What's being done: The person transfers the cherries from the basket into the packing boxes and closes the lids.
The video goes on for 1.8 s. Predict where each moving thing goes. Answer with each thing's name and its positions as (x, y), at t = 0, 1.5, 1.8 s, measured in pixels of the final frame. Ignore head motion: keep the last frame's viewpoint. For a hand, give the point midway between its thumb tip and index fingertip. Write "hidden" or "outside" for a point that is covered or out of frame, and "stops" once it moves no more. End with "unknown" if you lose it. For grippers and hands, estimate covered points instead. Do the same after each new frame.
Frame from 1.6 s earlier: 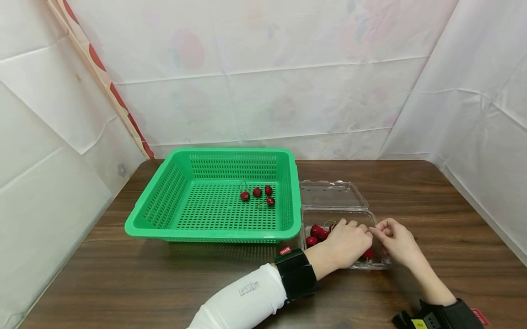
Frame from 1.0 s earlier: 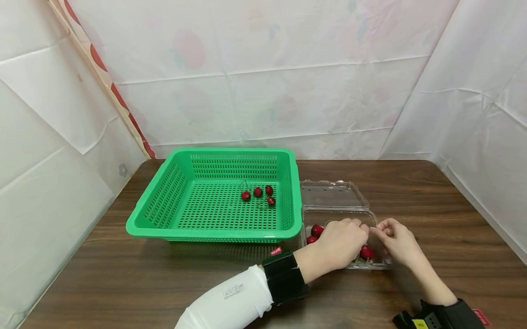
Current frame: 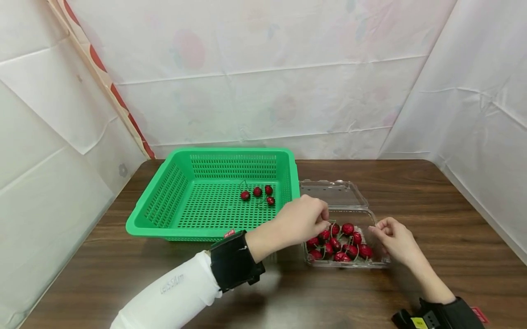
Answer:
left hand: (320, 226) (253, 177) unknown

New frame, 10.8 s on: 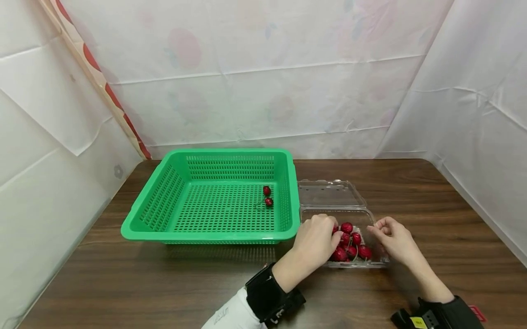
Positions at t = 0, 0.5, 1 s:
left hand: (332, 233) (325, 216) (303, 207)

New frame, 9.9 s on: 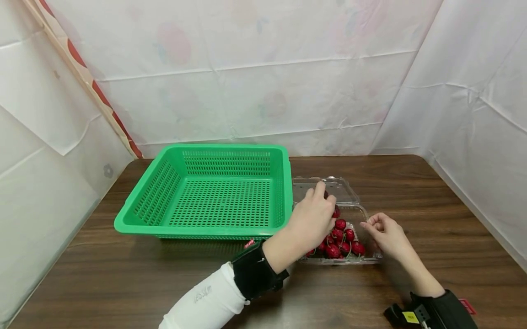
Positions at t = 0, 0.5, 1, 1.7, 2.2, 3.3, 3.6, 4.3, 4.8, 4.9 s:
clear plastic clamshell box: (333, 221) (333, 221) (333, 221) (333, 221) (333, 221) (336, 227) (339, 230) stops
left hand: (327, 212) (325, 220) (329, 228) (331, 229) (338, 230) (304, 261) (299, 264) (303, 269) stops
right hand: (359, 225) (359, 225) (359, 225) (359, 225) (359, 225) (365, 230) (368, 235) (370, 241) (373, 230) (373, 222)

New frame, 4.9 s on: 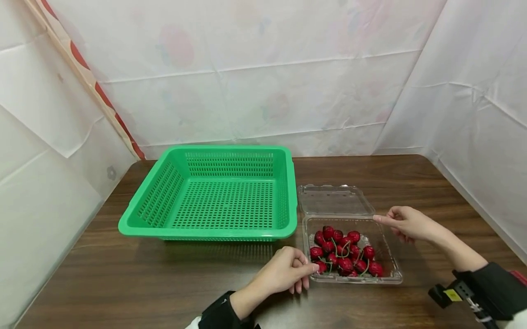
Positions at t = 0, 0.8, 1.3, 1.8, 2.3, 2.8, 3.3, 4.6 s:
clear plastic clamshell box: (346, 235) (346, 234) (347, 234) (348, 233) (348, 230) (350, 234) (351, 238) (352, 245)
left hand: (309, 272) (309, 273) (309, 273) (309, 272) (309, 272) (308, 272) (307, 270) (318, 221)
right hand: (377, 223) (360, 202) (356, 200) (363, 192) (373, 190) (381, 201) (388, 212) (393, 224)

